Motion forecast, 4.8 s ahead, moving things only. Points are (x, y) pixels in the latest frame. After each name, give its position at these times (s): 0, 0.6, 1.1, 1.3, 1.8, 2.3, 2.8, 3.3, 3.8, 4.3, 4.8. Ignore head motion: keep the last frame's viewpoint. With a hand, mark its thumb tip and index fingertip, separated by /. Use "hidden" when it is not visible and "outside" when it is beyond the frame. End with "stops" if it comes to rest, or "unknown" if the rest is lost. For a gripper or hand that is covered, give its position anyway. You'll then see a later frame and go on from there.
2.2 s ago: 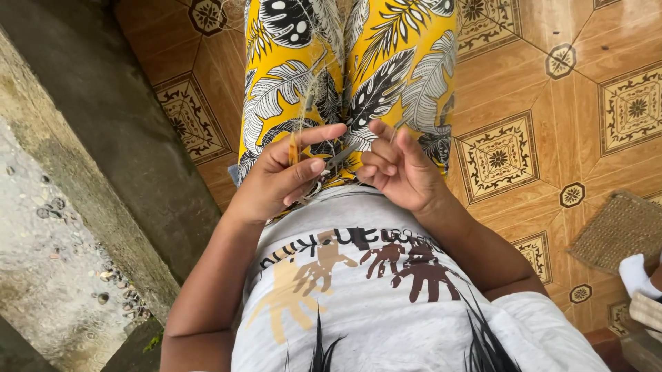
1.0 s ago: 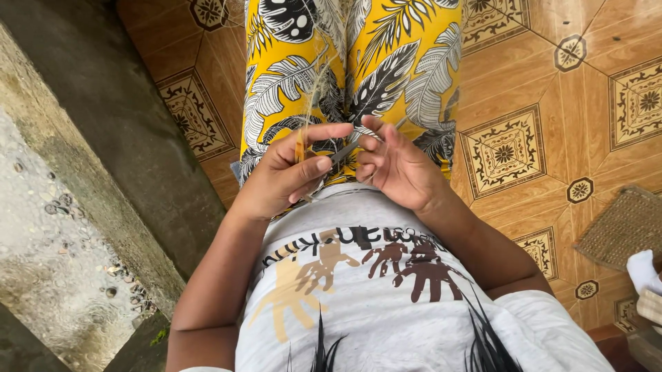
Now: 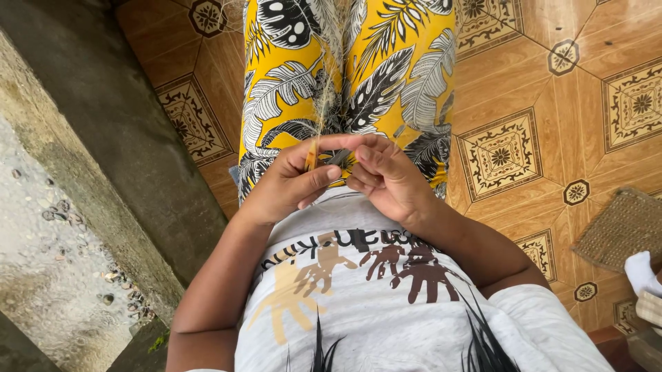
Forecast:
wooden netting shuttle: (311, 158) (300, 172) (291, 183) (293, 181) (316, 174) (335, 176) (412, 261) (342, 201) (323, 209) (322, 212) (321, 229)
thin pale fiber strand: (360, 147) (365, 154) (363, 167) (364, 167) (370, 171) (377, 174) (361, 170) (366, 170) (365, 172) (372, 169) (372, 156)
left hand: (337, 172)/(349, 135) (303, 143)/(288, 123) (337, 178)/(337, 156) (343, 173)/(331, 157) (351, 170)/(344, 164) (378, 175)/(377, 165) (437, 300)/(440, 307) (375, 206)/(361, 171) (356, 204)/(347, 202) (359, 206)/(353, 206) (359, 232)/(356, 235)
right hand: (357, 153)/(345, 143) (369, 152)/(365, 148) (367, 170)/(368, 163) (370, 168)/(370, 164) (370, 179)/(370, 173) (368, 183)/(368, 175) (371, 167)/(368, 166) (377, 169)/(374, 162) (371, 170)/(362, 163) (378, 169)/(370, 160) (377, 153)/(371, 151)

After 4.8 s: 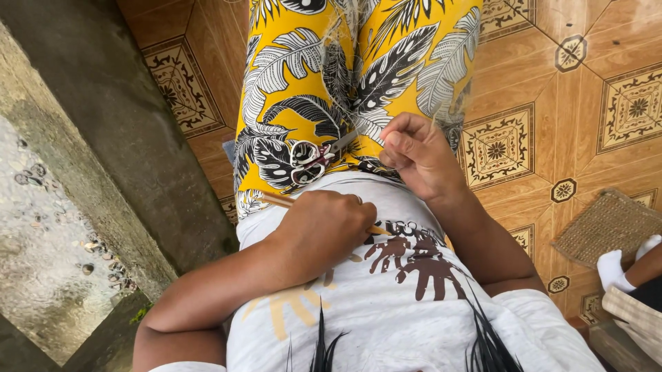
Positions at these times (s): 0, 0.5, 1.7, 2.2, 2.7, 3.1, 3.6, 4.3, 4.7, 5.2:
wooden netting shuttle: (323, 215) (329, 238) (219, 154) (344, 152) (346, 157) (349, 160) (329, 142) (303, 111) (330, 125) (335, 123)
thin pale fiber strand: (383, 141) (384, 128) (389, 133) (389, 136) (384, 143) (380, 148) (375, 149) (367, 146) (367, 156) (371, 154)
left hand: (362, 220)/(359, 223) (370, 265)/(367, 262) (288, 129)/(262, 108) (397, 169)/(373, 119) (388, 162)/(380, 140) (368, 155)/(370, 153) (350, 141)/(346, 139) (338, 116)/(333, 98) (360, 135)/(364, 126) (371, 145)/(367, 133)
right hand: (387, 138)/(381, 135) (386, 127)/(381, 124) (399, 134)/(394, 130) (398, 139)/(394, 136) (390, 144)/(385, 140) (386, 148)/(381, 144) (378, 148)/(376, 142) (371, 145)/(372, 137) (368, 153)/(368, 145) (372, 159)/(370, 152)

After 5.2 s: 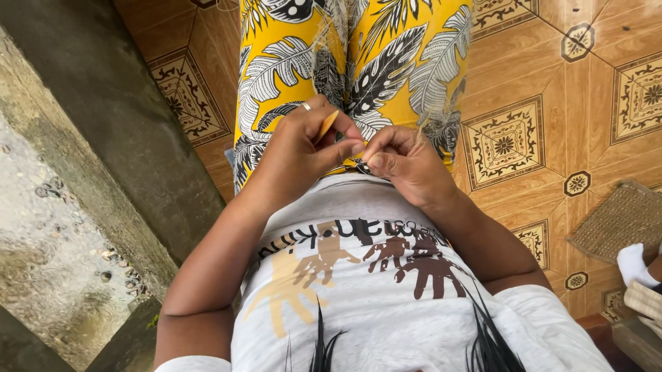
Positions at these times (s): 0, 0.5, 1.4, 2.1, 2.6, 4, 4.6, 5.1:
wooden netting shuttle: (324, 128) (321, 142) (319, 143) (314, 173) (315, 180) (310, 180) (310, 163) (315, 153)
left hand: (361, 148)/(356, 136) (357, 152)/(351, 145) (355, 143)/(349, 139) (366, 157)/(365, 155) (363, 159)/(370, 155) (360, 158)/(370, 154) (362, 149)/(357, 145) (348, 136)/(342, 137)
right hand: (365, 161)/(363, 154) (366, 150)/(366, 142) (366, 162)/(362, 155) (371, 150)/(369, 139) (368, 144)/(368, 134) (374, 144)/(363, 143) (376, 142)/(365, 139) (380, 144)/(369, 143)

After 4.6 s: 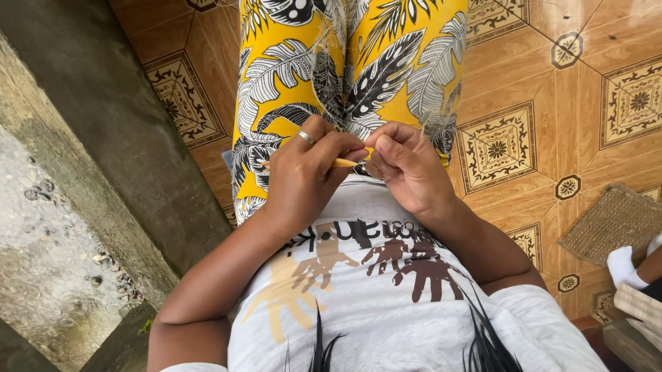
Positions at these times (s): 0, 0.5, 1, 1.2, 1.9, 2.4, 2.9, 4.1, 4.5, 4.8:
wooden netting shuttle: (310, 163) (316, 154) (315, 135) (307, 124) hidden hidden hidden (379, 163) (388, 202) (359, 255)
thin pale fiber strand: (370, 147) (368, 147) (374, 144) (378, 142) (374, 149) (374, 151) (379, 151) (401, 156) (387, 158) (374, 160)
left hand: (362, 150)/(357, 146) (348, 137)/(343, 137) (341, 138)/(324, 77) (304, 134)/(313, 85) (340, 155)/(343, 148) (339, 159)/(341, 152) (355, 155)/(357, 146) (408, 168)/(422, 155) (380, 232)/(397, 218) (369, 286)/(349, 292)
right hand: (375, 144)/(364, 140) (379, 145)/(368, 144) (386, 144)/(378, 152) (388, 144)/(379, 150) (384, 151)/(374, 156) (381, 151)/(372, 156) (387, 157)/(379, 163) (386, 168)/(379, 159) (378, 162)/(372, 159) (373, 155)/(367, 155)

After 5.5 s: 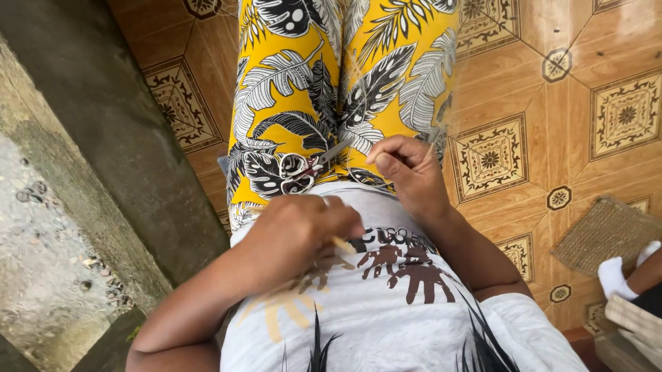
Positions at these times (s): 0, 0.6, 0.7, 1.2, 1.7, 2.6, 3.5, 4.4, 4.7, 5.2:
wooden netting shuttle: (310, 227) (285, 219) (288, 221) (313, 238) (244, 211) (318, 228) hidden (319, 187) (323, 195) (325, 202)
left hand: (346, 246)/(358, 232) (346, 208)/(338, 151) (353, 221)/(348, 201) (374, 244)/(353, 250) (305, 188)/(287, 212) (385, 237)/(365, 231) (383, 202)/(360, 163) (371, 185)/(378, 178) (372, 193)/(369, 191) (365, 202)/(361, 199)
right hand: (379, 157)/(371, 161) (383, 158)/(374, 159) (381, 156)/(371, 158) (383, 155)/(372, 158) (384, 162)/(375, 163) (379, 169)/(371, 172) (390, 165)/(384, 168) (372, 168)/(365, 169) (378, 162)/(367, 163) (378, 161)/(369, 164)

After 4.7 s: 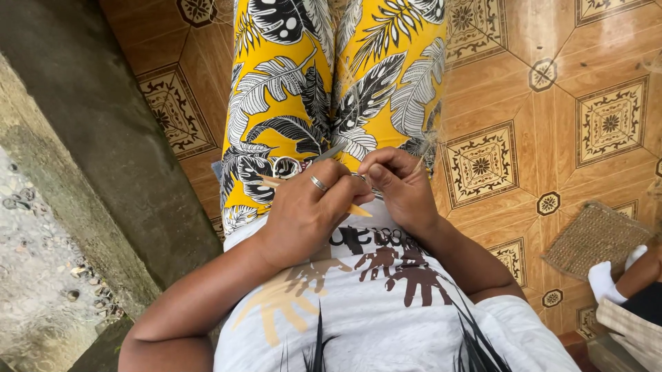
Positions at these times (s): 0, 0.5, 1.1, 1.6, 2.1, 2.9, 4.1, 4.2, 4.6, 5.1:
wooden netting shuttle: (316, 196) (318, 204) (232, 169) (230, 159) (296, 194) (286, 193) (309, 196) (310, 194) (314, 207) (306, 212)
thin pale fiber strand: (362, 174) (363, 169) (369, 168) (371, 173) (368, 179) (359, 178) (373, 177) (372, 176) (378, 178) (372, 171)
left hand: (363, 195)/(361, 192) (357, 204)/(353, 201) (286, 155)/(279, 151) (267, 143)/(271, 90) (344, 186)/(345, 175) (338, 181)/(336, 171) (379, 218)/(364, 168) (382, 219)/(364, 167) (367, 199)/(369, 188) (355, 208)/(349, 207)
right hand: (370, 164)/(359, 165) (370, 163)/(362, 167) (371, 159)/(363, 164) (384, 167)/(373, 174) (382, 175)/(380, 185) (377, 179)/(370, 188) (384, 184)/(381, 193) (380, 186)/(377, 188) (383, 173)/(377, 180) (385, 156)/(380, 166)

